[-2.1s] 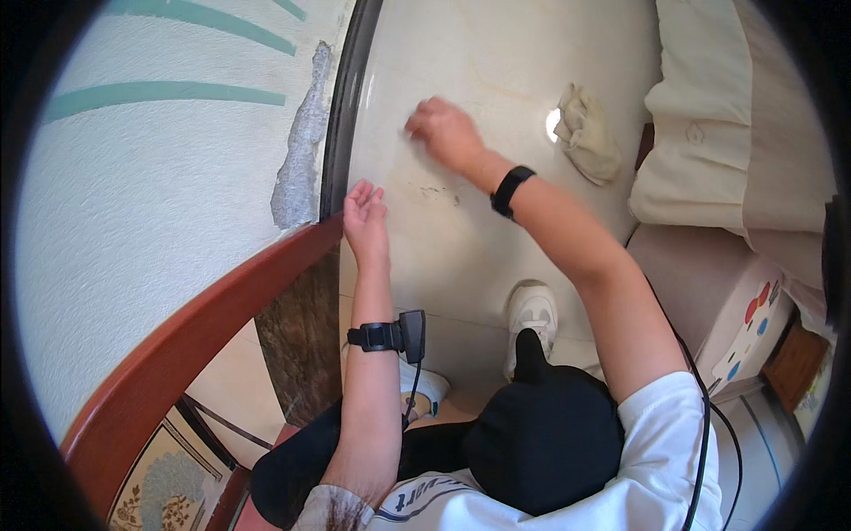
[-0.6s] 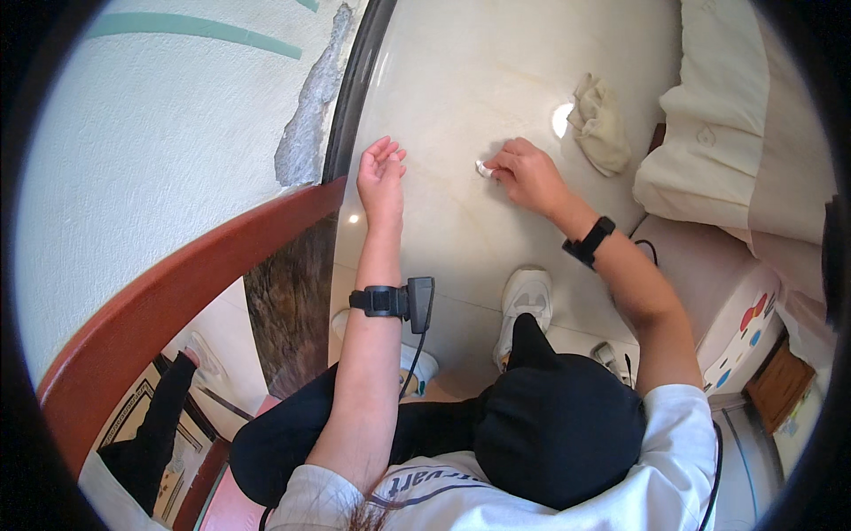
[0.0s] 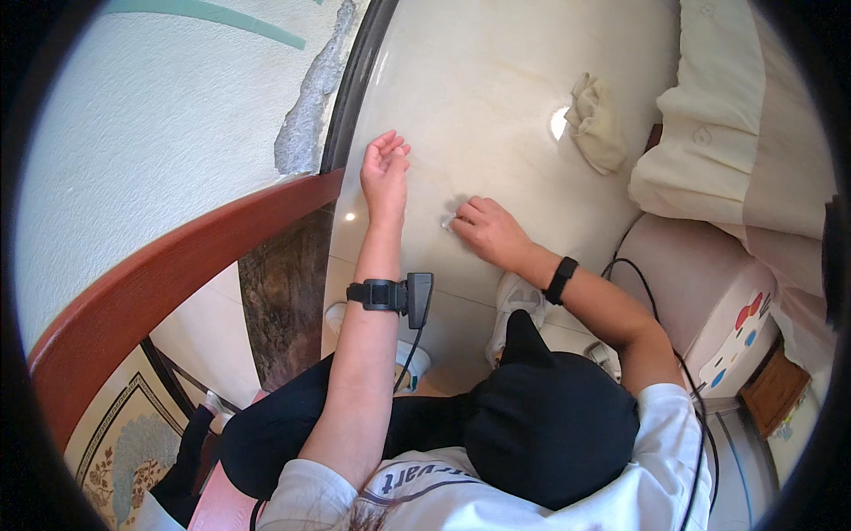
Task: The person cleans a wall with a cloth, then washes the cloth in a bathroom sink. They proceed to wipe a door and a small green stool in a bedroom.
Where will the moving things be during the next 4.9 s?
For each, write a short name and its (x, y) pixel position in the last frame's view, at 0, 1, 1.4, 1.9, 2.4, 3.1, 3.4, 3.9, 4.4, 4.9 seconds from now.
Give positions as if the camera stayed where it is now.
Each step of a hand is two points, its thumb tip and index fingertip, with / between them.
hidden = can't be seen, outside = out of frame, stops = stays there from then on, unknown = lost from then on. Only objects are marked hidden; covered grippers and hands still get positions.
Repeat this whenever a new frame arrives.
beige cleaning cloth: (597, 125) (597, 125) (597, 125) (597, 125) (597, 125) (597, 125) (588, 98) (427, 74) (487, 119) (517, 143)
small crumpled white tissue: (449, 222) (489, 173) (502, 149) (480, 146) (464, 147) (429, 143) (414, 141) (378, 144) (381, 127) (409, 122)
left hand: (399, 150)/(393, 134) (445, 156)/(438, 139) (453, 162)/(445, 140) (488, 160)/(483, 138) (467, 154)/(467, 140) (422, 142)/(431, 134) (408, 139)/(416, 131) (373, 142)/(379, 133) (372, 126)/(379, 115) (403, 118)/(412, 114)
right hand: (467, 233)/(459, 226) (492, 180)/(495, 173) (507, 147)/(496, 142) (493, 147)/(479, 142) (487, 154)/(472, 149) (551, 127)/(555, 93) (586, 113)/(596, 86) (428, 92)/(422, 64) (514, 156)/(488, 123) (527, 175)/(518, 136)

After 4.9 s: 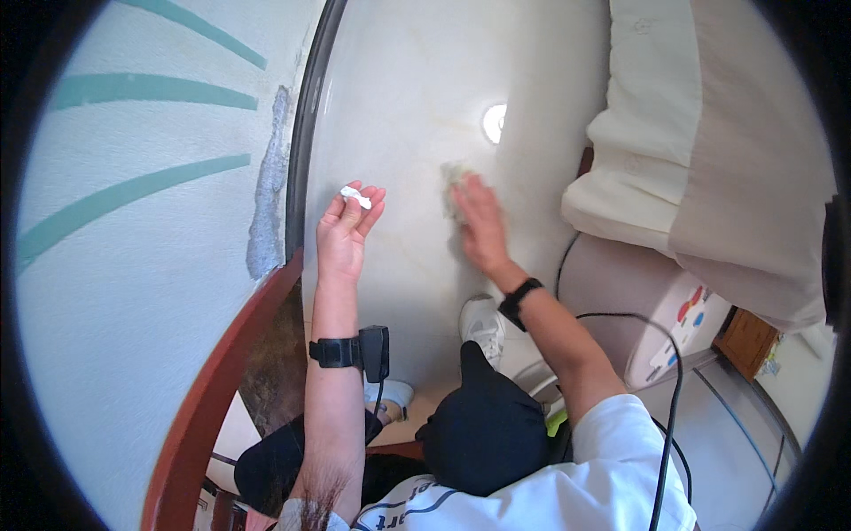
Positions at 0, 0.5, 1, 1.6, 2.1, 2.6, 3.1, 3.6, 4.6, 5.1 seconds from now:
beige cleaning cloth: (456, 190) (396, 297) (591, 446) outside hidden hidden hidden hidden hidden hidden
small crumpled white tissue: (356, 196) (371, 364) outside hidden outside hidden hidden hidden hidden hidden
left hand: (351, 196)/(357, 186) (371, 365)/(384, 344) outside unknown
right hand: (470, 219)/(457, 187) (408, 307)/(387, 294) (603, 467)/(583, 436) unknown

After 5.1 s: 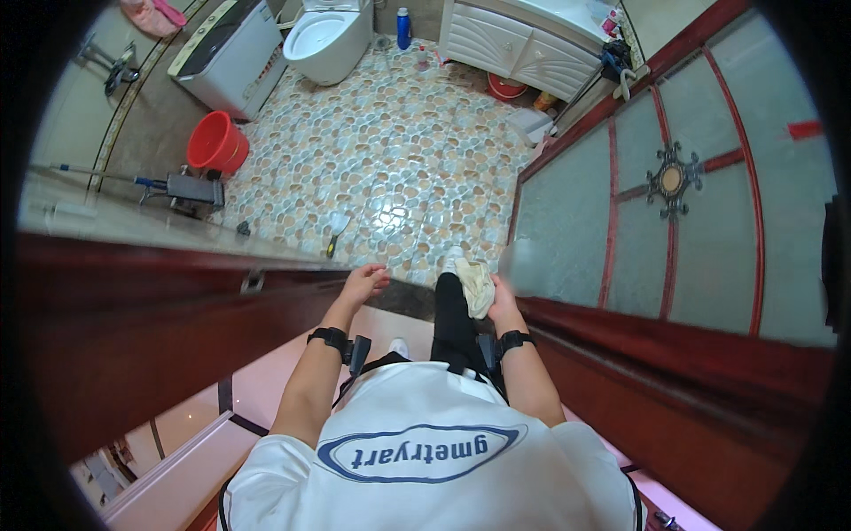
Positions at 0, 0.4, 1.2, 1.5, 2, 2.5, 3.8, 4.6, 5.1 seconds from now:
beige cleaning cloth: (475, 287) (496, 167) (532, 50) (543, 3) (526, 6) (516, 13) stops
left hand: (376, 273)/(379, 269) (347, 202)/(348, 203) (454, 13)/(455, 19) outside/(492, 3) (524, 4)/(516, 5) (543, 11)/(533, 17) (544, 5)/(538, 13) (526, 3)/(527, 9) (532, 11)/(520, 20)
right hand: (483, 270)/(470, 266) (507, 153)/(496, 153) (551, 43)/(539, 43) outside outside outside outside (524, 9)/(516, 11) (517, 11)/(519, 16)

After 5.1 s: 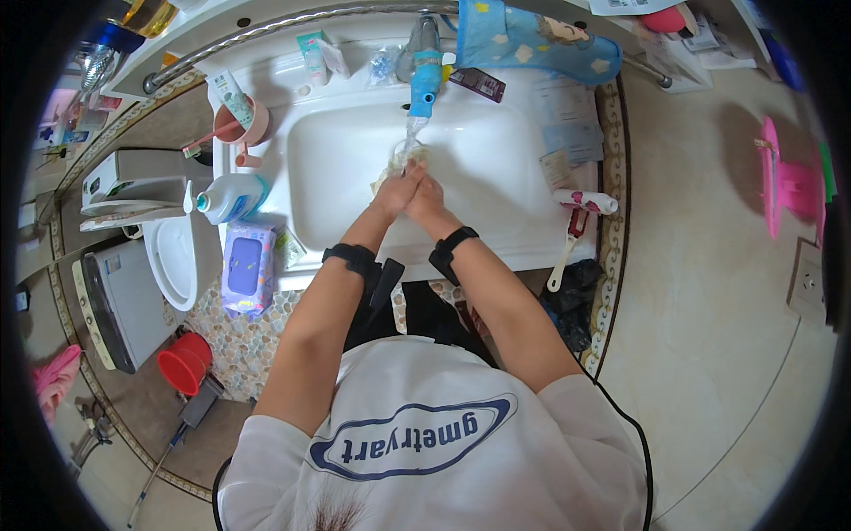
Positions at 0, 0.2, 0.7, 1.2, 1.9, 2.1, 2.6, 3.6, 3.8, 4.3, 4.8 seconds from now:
beige cleaning cloth: (400, 167) (411, 174) (407, 172) (412, 176) (405, 163) (402, 169) (379, 155) (396, 185) (395, 178) stops
left hand: (422, 167)/(405, 168) (409, 185)/(380, 177) (398, 200)/(392, 199) (376, 168)/(373, 170) (340, 163)/(348, 171) (334, 153)/(351, 157) (336, 134)/(357, 137) (398, 173)/(400, 165) (370, 158)/(386, 154) (397, 159)/(415, 159) (365, 149)/(397, 153)
right hand: (393, 181)/(401, 176) (414, 204)/(421, 188) (402, 211)/(404, 192) (426, 167)/(422, 169) (468, 165)/(472, 163) (469, 164)/(477, 159) (403, 176)/(410, 161) (398, 159)/(411, 152) (401, 166)/(406, 149) (397, 165)/(403, 158) (398, 177)/(401, 155)

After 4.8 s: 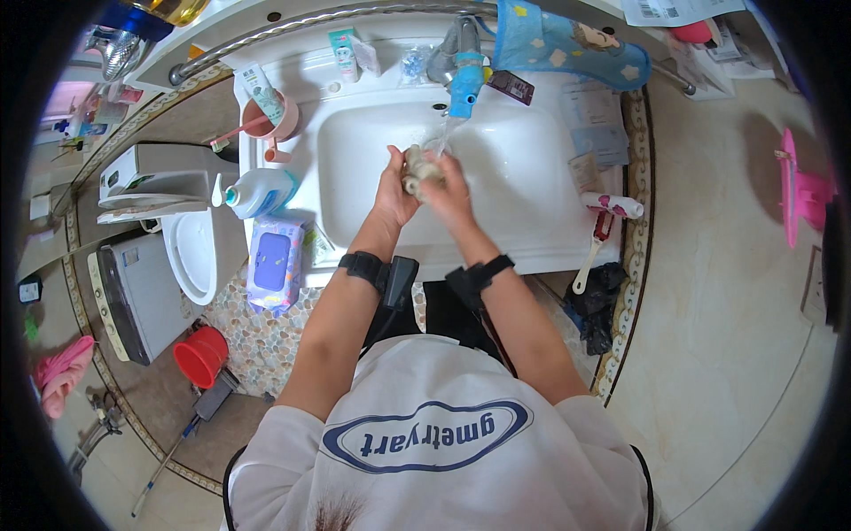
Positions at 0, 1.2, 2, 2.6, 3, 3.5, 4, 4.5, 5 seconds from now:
beige cleaning cloth: (422, 173) (402, 187) (423, 168) (429, 177) (436, 160) (448, 163) (441, 149) (473, 142) (445, 152)
left hand: (393, 148)/(425, 152) (390, 157)/(418, 157) (406, 158)/(405, 152) (404, 168)/(406, 141) (396, 165)/(390, 142) (453, 154)/(448, 146) (408, 163)/(414, 145) (425, 142)/(443, 123) (443, 167)/(462, 135)
right hand: (427, 176)/(429, 155) (400, 186)/(398, 166) (456, 154)/(453, 150) (447, 174)/(451, 162) (471, 144)/(474, 135) (459, 152)/(460, 142) (471, 142)/(460, 130) (559, 130)/(553, 117) (451, 161)/(454, 130)

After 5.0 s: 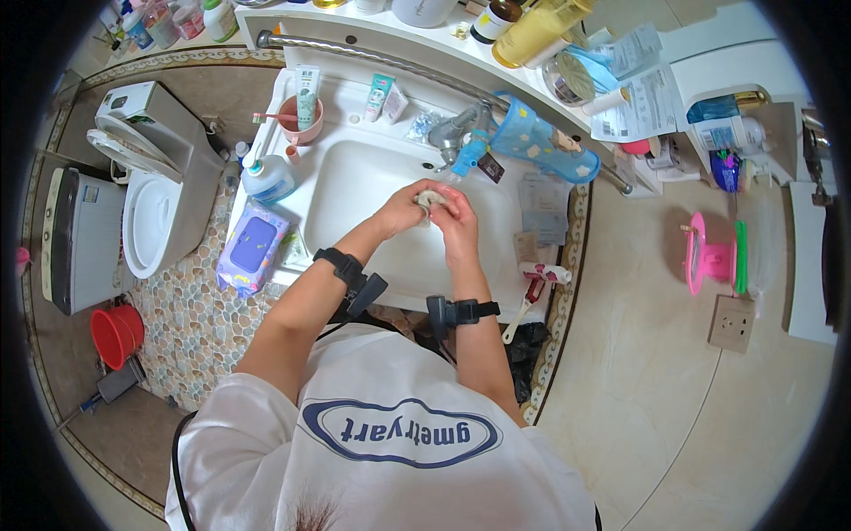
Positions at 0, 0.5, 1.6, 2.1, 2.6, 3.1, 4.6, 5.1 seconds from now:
beige cleaning cloth: (429, 202) (427, 189) (437, 214) (422, 210) (432, 213) (418, 201) (419, 238) (415, 238)
left hand: (424, 213)/(445, 193) (420, 195)/(430, 174) (441, 196)/(437, 206) (434, 231)/(435, 227) (441, 232)/(436, 213) (429, 194)/(436, 199) (414, 258)/(406, 252) (406, 236)/(412, 222)
right hand: (433, 209)/(442, 187) (421, 210)/(432, 195) (453, 204)/(452, 200) (426, 193)/(425, 176) (434, 200)/(437, 191) (444, 193)/(439, 178) (418, 248)/(418, 228) (410, 251)/(410, 253)

